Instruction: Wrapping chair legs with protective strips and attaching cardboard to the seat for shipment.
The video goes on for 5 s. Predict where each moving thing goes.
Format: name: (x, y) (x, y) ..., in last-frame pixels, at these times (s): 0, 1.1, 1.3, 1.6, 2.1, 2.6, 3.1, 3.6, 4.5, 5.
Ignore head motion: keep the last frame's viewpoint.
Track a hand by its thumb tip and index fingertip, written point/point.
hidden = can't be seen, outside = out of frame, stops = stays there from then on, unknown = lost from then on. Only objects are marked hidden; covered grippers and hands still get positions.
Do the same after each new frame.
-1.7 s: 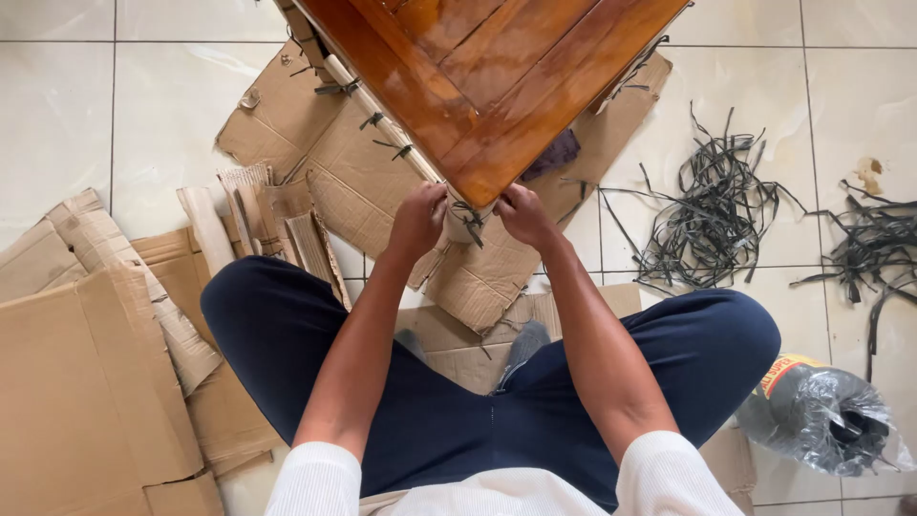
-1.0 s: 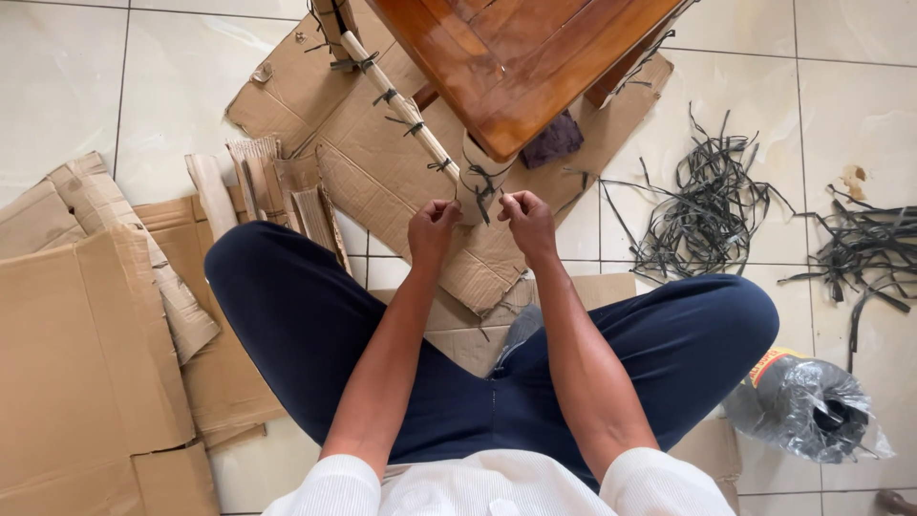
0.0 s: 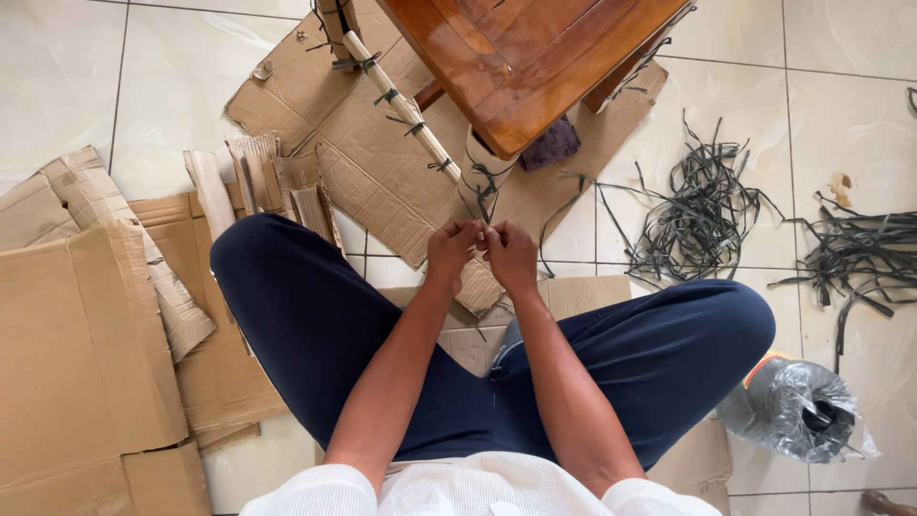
black plastic tie strip: (481, 225) (483, 221) (480, 218) (480, 218) (473, 218) (465, 210) (470, 208) (467, 205) (470, 210) (473, 199)
left hand: (476, 222)/(476, 230) (482, 225)/(478, 228) (481, 225)/(475, 225) (477, 236)/(478, 227) (467, 226)/(462, 220) (459, 210)/(453, 213) (460, 203)/(463, 207) (461, 206)/(462, 206) (455, 199)/(455, 207) (447, 187)/(447, 195)
right hand: (487, 227)/(487, 237) (493, 218)/(494, 215) (480, 218)/(484, 216) (481, 216)/(485, 219) (478, 219)/(479, 211) (471, 219)/(468, 209) (474, 213)/(476, 212) (473, 213)/(471, 207) (479, 209)/(485, 206) (490, 196)/(497, 197)

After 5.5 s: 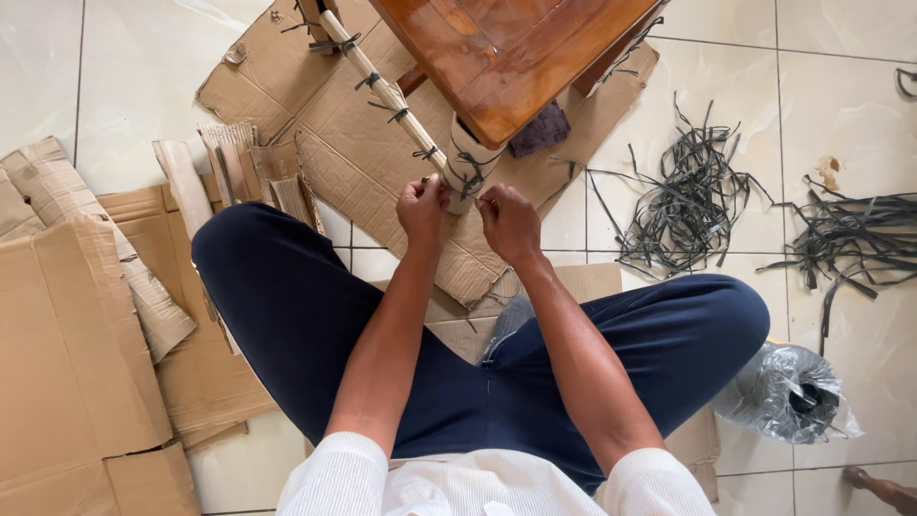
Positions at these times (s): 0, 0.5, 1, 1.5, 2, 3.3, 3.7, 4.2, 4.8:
left hand: (434, 175)/(433, 185) (459, 202)/(452, 208) (465, 205)/(457, 212) (460, 199)/(455, 206) (456, 191)/(462, 191) (460, 194)/(460, 204) (459, 197)/(462, 205) stops

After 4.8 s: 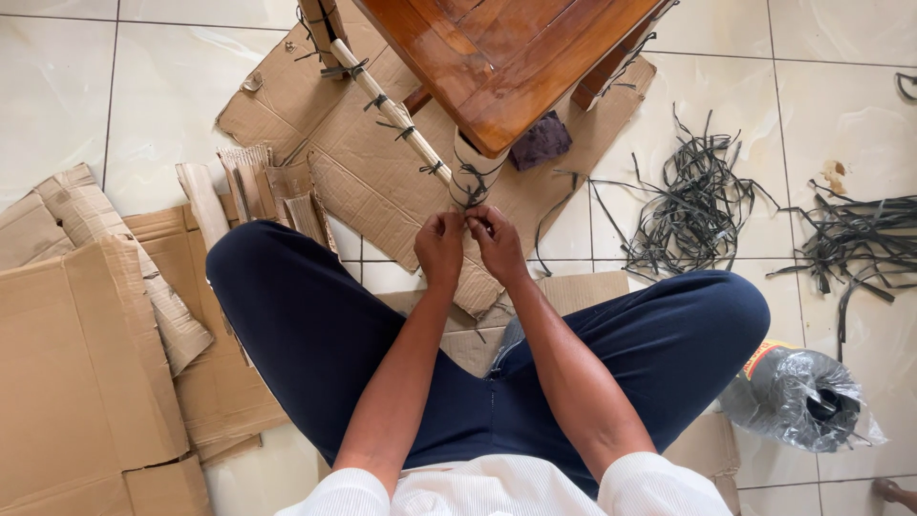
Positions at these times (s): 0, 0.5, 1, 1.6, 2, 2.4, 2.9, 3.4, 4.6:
black plastic tie strip: (542, 221) (542, 221) (542, 221) (542, 221) (542, 221) (542, 221) (542, 221) (542, 221) (511, 205)
left hand: (453, 209)/(460, 219) (459, 210)/(459, 209) (455, 202)/(457, 208) (463, 213)/(465, 215) (468, 212)/(470, 214) (469, 211)/(469, 212) (466, 218)/(464, 217) (489, 228)/(486, 228) (504, 216)/(508, 220)
right hand: (470, 221)/(468, 216) (472, 219)/(465, 212) (481, 211)/(484, 210) (481, 216)/(482, 215) (477, 220)/(475, 222) (473, 225)/(472, 228) (479, 235)/(481, 238) (493, 236)/(495, 237) (517, 221)/(508, 225)

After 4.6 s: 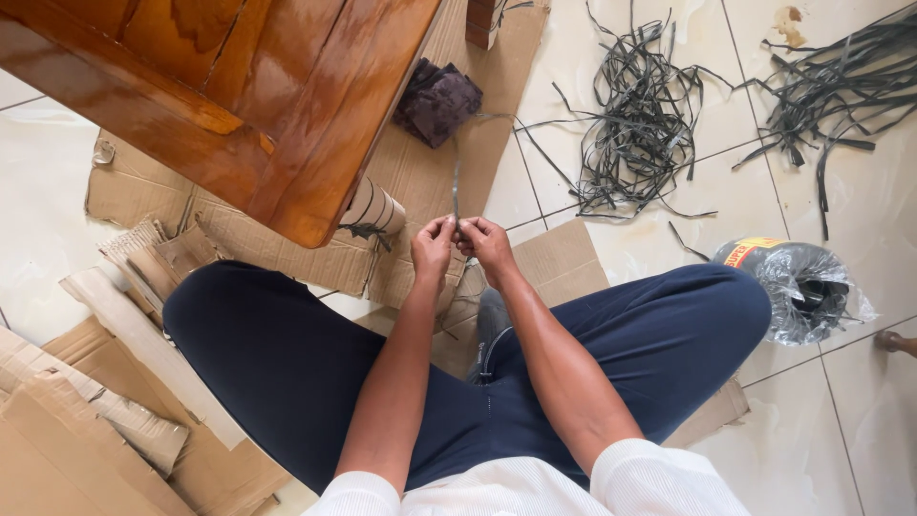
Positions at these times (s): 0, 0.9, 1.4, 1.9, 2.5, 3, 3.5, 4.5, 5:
black plastic tie strip: (456, 201) (442, 217) (505, 185) stops
black plastic tie strip: (545, 125) (545, 125) (545, 125) (545, 125) (536, 138) (469, 231) (434, 250) (377, 213) (369, 209)
left hand: (450, 218)/(457, 219) (446, 215)/(450, 212) (492, 240)/(477, 208) (487, 238)/(481, 220) (483, 233)/(477, 220) (461, 219)/(465, 216) (429, 230)/(436, 235) (363, 215)/(345, 195) (357, 209)/(357, 201)
right hand: (464, 221)/(457, 227) (461, 250)/(464, 257) (548, 215)/(547, 213) (554, 153)/(551, 135) (544, 171)/(545, 157) (469, 235)/(463, 228) (443, 250)/(445, 253) (432, 188)/(426, 157) (415, 183)/(401, 144)

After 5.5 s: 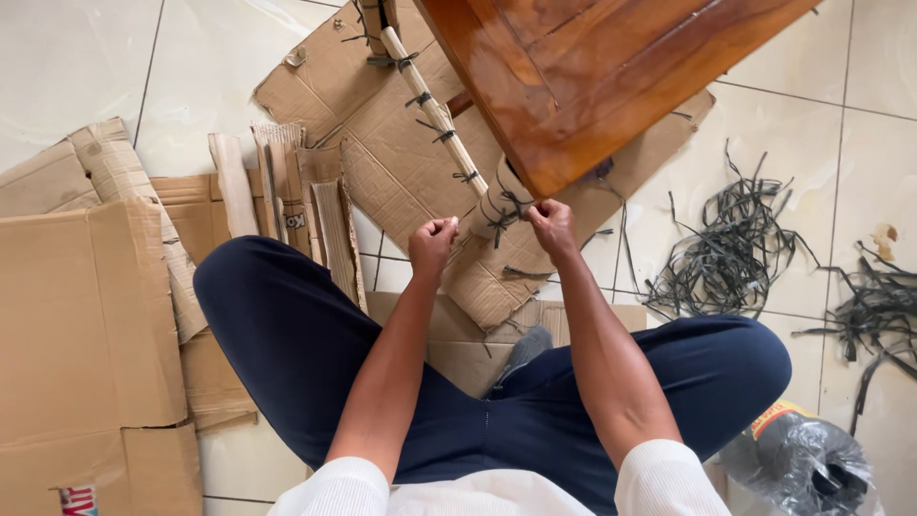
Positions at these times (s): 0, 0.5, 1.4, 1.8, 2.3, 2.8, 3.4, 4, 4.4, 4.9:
black plastic tie strip: (494, 218) (503, 249) (508, 277) (509, 275) (508, 287) (505, 271) (503, 263) (495, 261) (497, 255) (498, 253)
left hand: (455, 218)/(457, 226) (484, 250)/(477, 253) (502, 269)/(494, 266) (506, 270)/(497, 268) (508, 270)/(498, 267) (507, 269)/(499, 268) (503, 273)/(500, 267) (491, 263)/(488, 256) (488, 252)/(482, 254) (484, 243)/(489, 255)
right hand: (527, 209)/(527, 211) (524, 243)/(521, 244) (508, 261)/(505, 266) (509, 266)/(511, 267) (505, 279)/(502, 282) (500, 296)/(495, 297) (499, 256)/(501, 254) (505, 263)/(508, 256) (510, 268)/(507, 260) (504, 261)/(506, 259)

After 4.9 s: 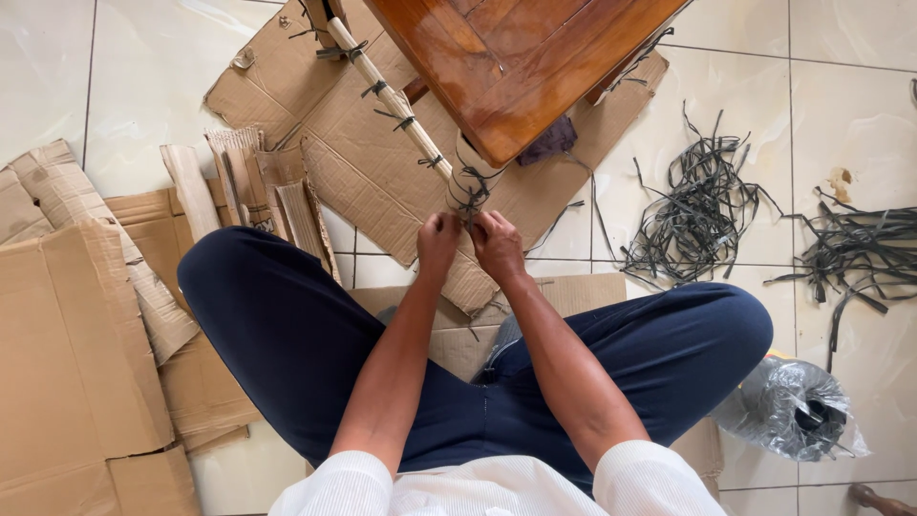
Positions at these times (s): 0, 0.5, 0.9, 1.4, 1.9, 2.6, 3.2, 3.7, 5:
left hand: (452, 211)/(458, 224) (457, 220)/(458, 223) (459, 226)/(457, 223) (460, 232)/(457, 224) (447, 228)/(444, 226) (471, 242)/(463, 238) (448, 223)/(447, 216) (447, 223)/(449, 216) (460, 227)/(454, 225)
right hand: (472, 225)/(474, 222) (472, 224)/(473, 222) (469, 223)/(473, 219) (469, 234)/(476, 230) (480, 218)/(489, 217) (489, 211)/(496, 213) (486, 227)/(480, 220) (488, 225)/(480, 218) (467, 227)/(471, 221)

